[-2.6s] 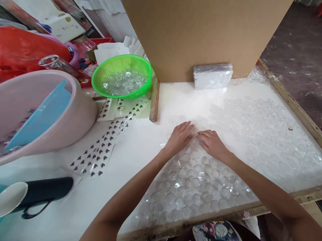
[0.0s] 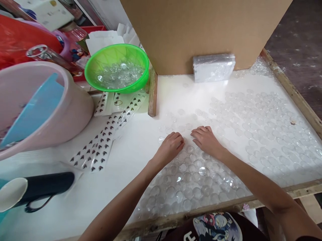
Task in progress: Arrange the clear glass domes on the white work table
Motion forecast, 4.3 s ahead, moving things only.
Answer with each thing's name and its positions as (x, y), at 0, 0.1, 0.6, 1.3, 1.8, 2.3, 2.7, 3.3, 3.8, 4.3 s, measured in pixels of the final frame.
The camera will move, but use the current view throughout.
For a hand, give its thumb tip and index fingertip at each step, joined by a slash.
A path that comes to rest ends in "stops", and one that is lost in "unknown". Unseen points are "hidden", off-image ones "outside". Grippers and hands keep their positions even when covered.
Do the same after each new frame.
cluster of clear glass domes: (191, 177) (191, 177) (191, 177) (191, 177) (191, 177) (192, 175) (196, 172) (199, 173) (194, 176) (199, 175)
left hand: (183, 142)/(183, 146) (184, 143)/(184, 146) (174, 132)/(175, 128) (179, 128)/(180, 128) (176, 127)/(179, 124) (189, 141)/(189, 127) (196, 136)/(195, 120) (183, 150)/(183, 134) (177, 153)/(180, 145) (205, 147)/(208, 146)
right hand: (194, 139)/(190, 138) (194, 138)/(190, 140) (193, 138)/(188, 137) (200, 138)/(196, 137) (194, 137)/(190, 136) (203, 144)/(200, 133) (201, 137)/(201, 124) (221, 155)/(218, 140) (213, 153)/(205, 148) (214, 147)/(207, 144)

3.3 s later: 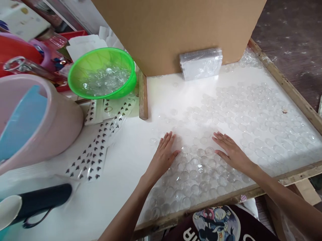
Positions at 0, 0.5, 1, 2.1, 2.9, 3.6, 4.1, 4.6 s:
cluster of clear glass domes: (195, 171) (191, 174) (196, 171) (188, 172) stops
left hand: (178, 150)/(176, 134) (172, 154)/(174, 146) (200, 145)/(203, 144) (177, 133)/(180, 127) (175, 134)/(177, 130) (154, 128)/(155, 124) (157, 141)/(158, 138) (150, 135)/(152, 136)
right hand: (216, 151)/(211, 137) (207, 150)/(199, 146) (208, 144)/(202, 142) (207, 142)/(204, 140) (210, 140)/(207, 140) (210, 142)/(207, 142) (211, 141)/(208, 141) (212, 139)/(209, 139)

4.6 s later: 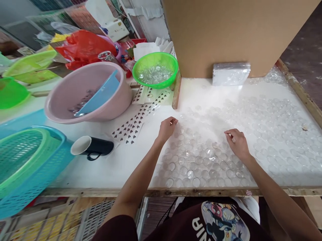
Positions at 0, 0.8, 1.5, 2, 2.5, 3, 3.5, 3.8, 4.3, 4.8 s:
left hand: (177, 121)/(177, 123) (170, 133)/(171, 128) (170, 134)/(172, 133) (175, 134)/(176, 133) (172, 130)/(174, 126) (175, 138)/(178, 135) (170, 129)/(173, 127) (183, 141)/(185, 138) (177, 137)/(180, 136) (171, 135)/(176, 132)
right hand: (227, 134)/(224, 134) (186, 124)/(183, 119) (182, 132)/(180, 132) (184, 130)/(182, 128) (191, 131)/(188, 132) (184, 132)/(181, 133) (184, 128)/(181, 126) (186, 127)/(184, 126) (185, 138)/(182, 137) (188, 129)/(186, 129)

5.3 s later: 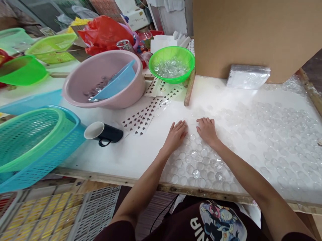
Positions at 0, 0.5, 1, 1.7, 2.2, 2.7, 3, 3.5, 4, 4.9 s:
cluster of clear glass domes: (198, 161) (198, 161) (198, 161) (198, 161) (198, 161) (198, 161) (198, 161) (198, 161) (198, 161) (207, 165)
left hand: (186, 132)/(189, 126) (174, 132)/(174, 128) (171, 129)/(175, 126) (177, 130)/(179, 127) (179, 133)/(181, 129) (181, 133)/(182, 130) (181, 133)/(182, 130) (181, 131)/(182, 127) (186, 134)/(190, 133) (203, 137)/(207, 133)
right hand: (198, 126)/(196, 122) (192, 139)/(189, 138) (196, 131)/(192, 128) (193, 134)/(189, 132) (195, 135)/(191, 133) (195, 136)/(192, 133) (195, 136)/(192, 133) (196, 133)/(192, 130) (194, 137)/(191, 136) (214, 134)/(208, 130)

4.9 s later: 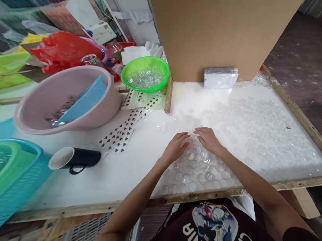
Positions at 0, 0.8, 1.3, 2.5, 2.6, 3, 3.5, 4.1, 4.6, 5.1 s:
left hand: (188, 142)/(191, 137) (184, 135)/(188, 133) (179, 137)/(181, 135) (198, 143)/(200, 140) (196, 141)/(199, 139) (190, 138)/(195, 136) (191, 140)/(193, 141) (191, 138)/(192, 138) (191, 131)/(192, 132) (190, 130)/(189, 128)
right hand: (198, 137)/(193, 134) (204, 130)/(199, 128) (190, 141)/(187, 139) (204, 136)/(201, 134) (203, 136)/(202, 135) (206, 133)/(205, 131) (208, 136)/(205, 134) (202, 139)/(198, 139) (213, 128)/(209, 126) (210, 134)/(207, 132)

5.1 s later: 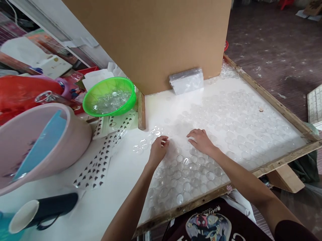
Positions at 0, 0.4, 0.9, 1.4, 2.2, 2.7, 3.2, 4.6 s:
cluster of clear glass domes: (184, 171) (191, 173) (189, 173) (192, 170) (193, 168) (188, 172) (186, 175) (191, 173)
left hand: (169, 140)/(168, 139) (186, 151)/(191, 144) (185, 143)/(187, 136) (185, 138)/(188, 133) (194, 136)/(194, 125) (176, 152)/(175, 143) (180, 155)/(180, 146) (188, 148)/(191, 146)
right hand: (190, 139)/(186, 138) (212, 130)/(208, 129) (206, 135)/(201, 134) (204, 136)/(199, 134) (212, 128)/(207, 128) (209, 131)/(206, 132) (192, 158)/(186, 149) (201, 144)/(199, 141)

